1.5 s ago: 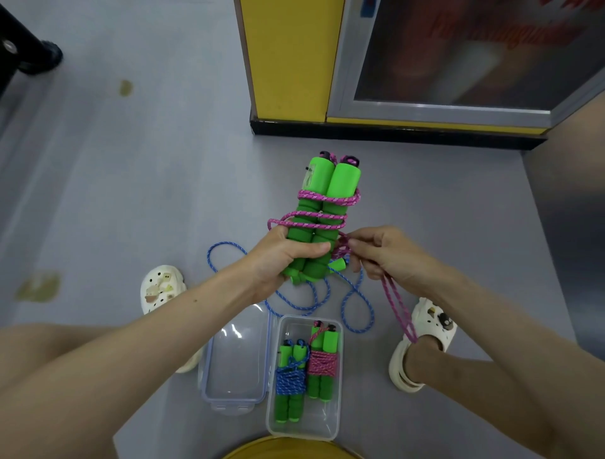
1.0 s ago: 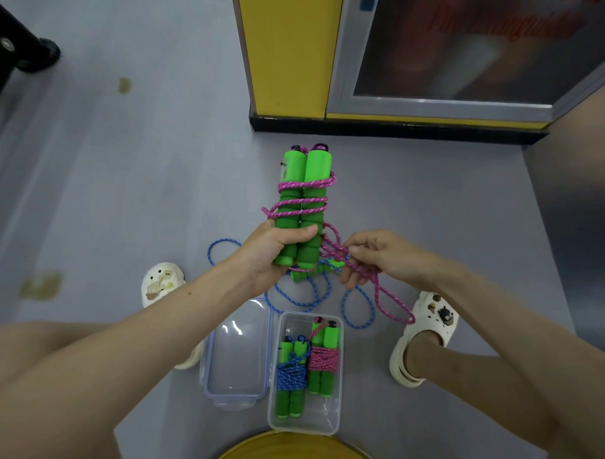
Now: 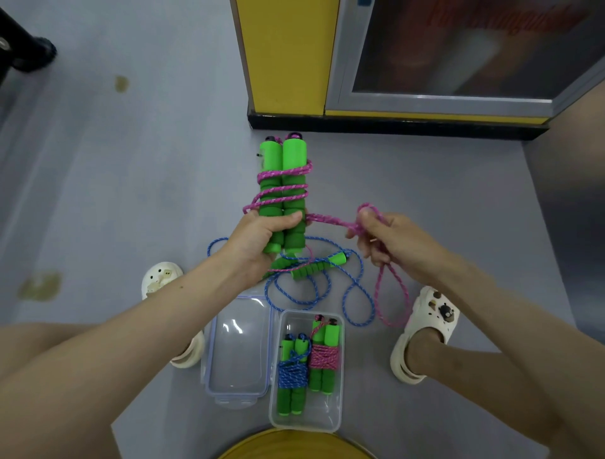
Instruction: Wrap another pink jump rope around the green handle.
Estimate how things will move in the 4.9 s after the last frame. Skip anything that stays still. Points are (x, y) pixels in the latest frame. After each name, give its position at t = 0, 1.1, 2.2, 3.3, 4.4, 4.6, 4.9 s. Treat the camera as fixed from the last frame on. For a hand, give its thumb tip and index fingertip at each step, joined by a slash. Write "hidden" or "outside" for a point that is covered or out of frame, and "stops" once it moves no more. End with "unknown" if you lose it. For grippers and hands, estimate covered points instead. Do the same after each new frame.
pink jump rope with green handles: (283, 196) (322, 215) (339, 231) (318, 211) (328, 214) stops
left hand: (301, 217)/(304, 205) (327, 251)/(329, 235) (336, 264)/(342, 245) (325, 238)/(326, 229) (336, 242)/(336, 232) stops
right hand: (357, 209)/(346, 236) (341, 224)/(330, 215) (340, 240)/(331, 229) (340, 224)/(330, 212) (357, 191)/(330, 198) (350, 195)/(330, 196) (348, 194)/(328, 199)

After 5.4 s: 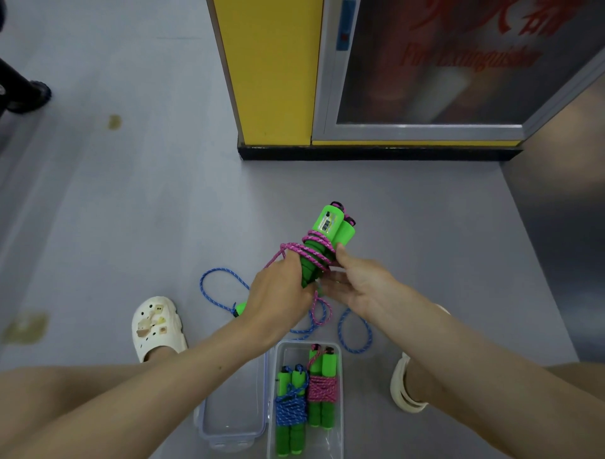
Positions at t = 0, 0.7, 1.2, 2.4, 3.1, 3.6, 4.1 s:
pink jump rope with green handles: (315, 254) (329, 264) (325, 263) (317, 271) (303, 259) (306, 249) (305, 243)
left hand: (313, 273)/(302, 257) (315, 319)/(314, 288) (335, 277)/(338, 288) (317, 303)/(327, 286) (311, 283)/(311, 272) (314, 273)/(300, 259) (314, 268)/(297, 250)
right hand: (331, 246)/(322, 263) (317, 252)/(322, 259) (312, 244)/(309, 247) (307, 272)/(295, 271) (319, 277)/(316, 275) (320, 268)/(316, 265) (313, 262)/(310, 259)

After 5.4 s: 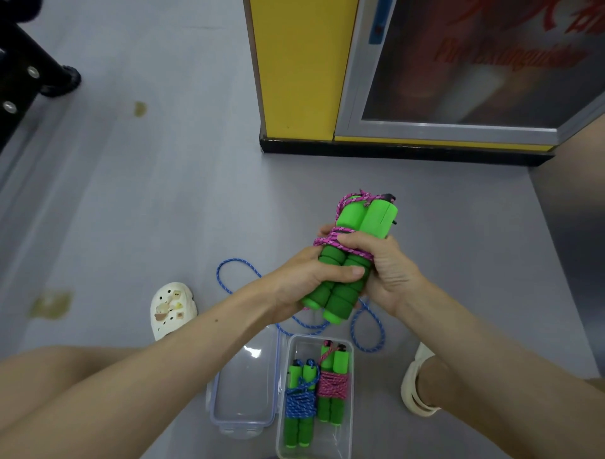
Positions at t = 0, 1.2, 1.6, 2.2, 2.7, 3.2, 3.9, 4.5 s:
pink jump rope with green handles: (350, 254) (351, 249) (337, 234) (338, 240) (332, 237) (334, 239) (351, 239) (353, 238)
left hand: (363, 273)/(367, 266) (352, 258)/(375, 277) (347, 244)/(353, 255) (348, 258)/(341, 240) (334, 260)/(324, 230) (312, 258)/(316, 227) (357, 253)/(333, 243) (369, 260)/(366, 267)
right hand: (330, 235)/(324, 231) (331, 248)/(330, 256) (346, 243)/(346, 260) (350, 261)/(347, 274) (345, 276)/(340, 280) (334, 267)/(326, 278) (347, 219)/(357, 249) (372, 206)/(340, 230)

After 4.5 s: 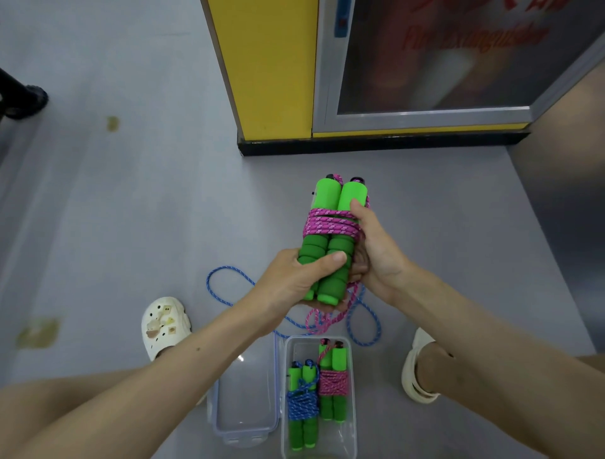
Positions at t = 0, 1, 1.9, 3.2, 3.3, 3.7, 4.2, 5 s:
pink jump rope with green handles: (331, 237) (309, 234) (314, 233) (314, 215) (314, 217) (310, 225) (310, 227) (340, 232)
left hand: (346, 259)/(347, 265) (318, 264)/(317, 255) (317, 263)/(310, 257) (329, 239)/(330, 237) (327, 241)/(328, 239) (316, 248)/(313, 241) (311, 251)/(303, 223) (328, 273)/(323, 216)
right hand: (348, 202)/(319, 230) (339, 250)/(329, 255) (332, 249)/(332, 269) (334, 212)/(320, 228) (333, 212)/(318, 234) (328, 239)/(324, 254) (323, 257)/(318, 268) (326, 225)/(334, 258)

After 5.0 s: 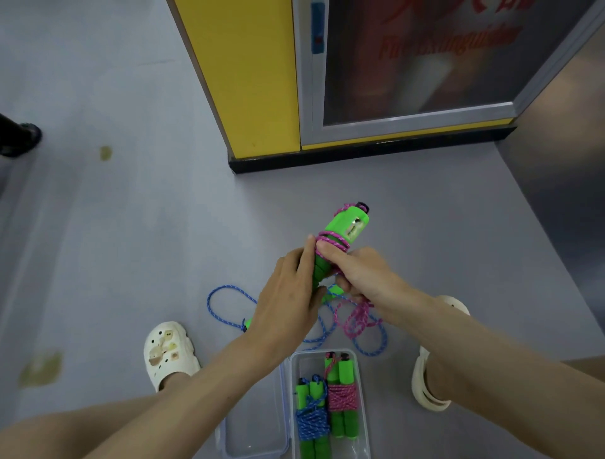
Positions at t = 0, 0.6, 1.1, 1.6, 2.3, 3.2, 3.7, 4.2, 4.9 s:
pink jump rope with green handles: (331, 246) (316, 255) (309, 249) (315, 251) (321, 252) (308, 251) (295, 247) (307, 252) (325, 259)
left hand: (323, 288)/(313, 232) (328, 276)/(324, 263) (317, 276)/(301, 243) (317, 299)/(309, 239) (331, 279)/(311, 250) (318, 290)/(302, 244) (310, 283)/(287, 263) (306, 287)/(287, 264) (289, 290)/(303, 252)
right hand: (316, 240)/(326, 273) (325, 246)/(339, 285) (325, 281)/(328, 297) (330, 276)/(320, 290) (315, 248)/(324, 284) (333, 273)/(336, 292) (328, 279)/(325, 296) (325, 279)/(324, 299) (326, 233)/(315, 288)

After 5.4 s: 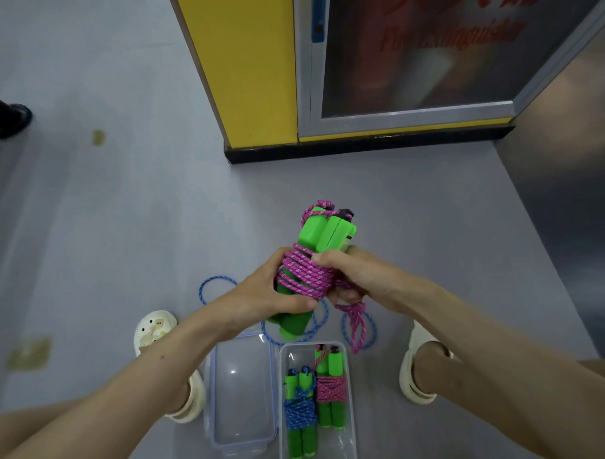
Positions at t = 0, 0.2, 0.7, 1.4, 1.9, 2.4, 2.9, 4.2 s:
pink jump rope with green handles: (308, 271) (304, 262) (295, 260) (318, 260) (299, 282) (275, 267) (292, 281) (277, 285)
left hand: (319, 307)/(313, 257) (311, 299)/(306, 245) (292, 277)/(279, 240) (300, 286)/(296, 263) (312, 258)/(320, 265) (288, 249)/(293, 250) (307, 266)/(307, 262) (293, 269)/(296, 269)
right hand: (306, 256)/(317, 281) (300, 272)/(305, 273) (323, 278)/(327, 288) (310, 245)/(329, 271) (302, 262)/(310, 279) (327, 265)/(326, 257) (380, 231)/(379, 225) (358, 238)/(354, 242)

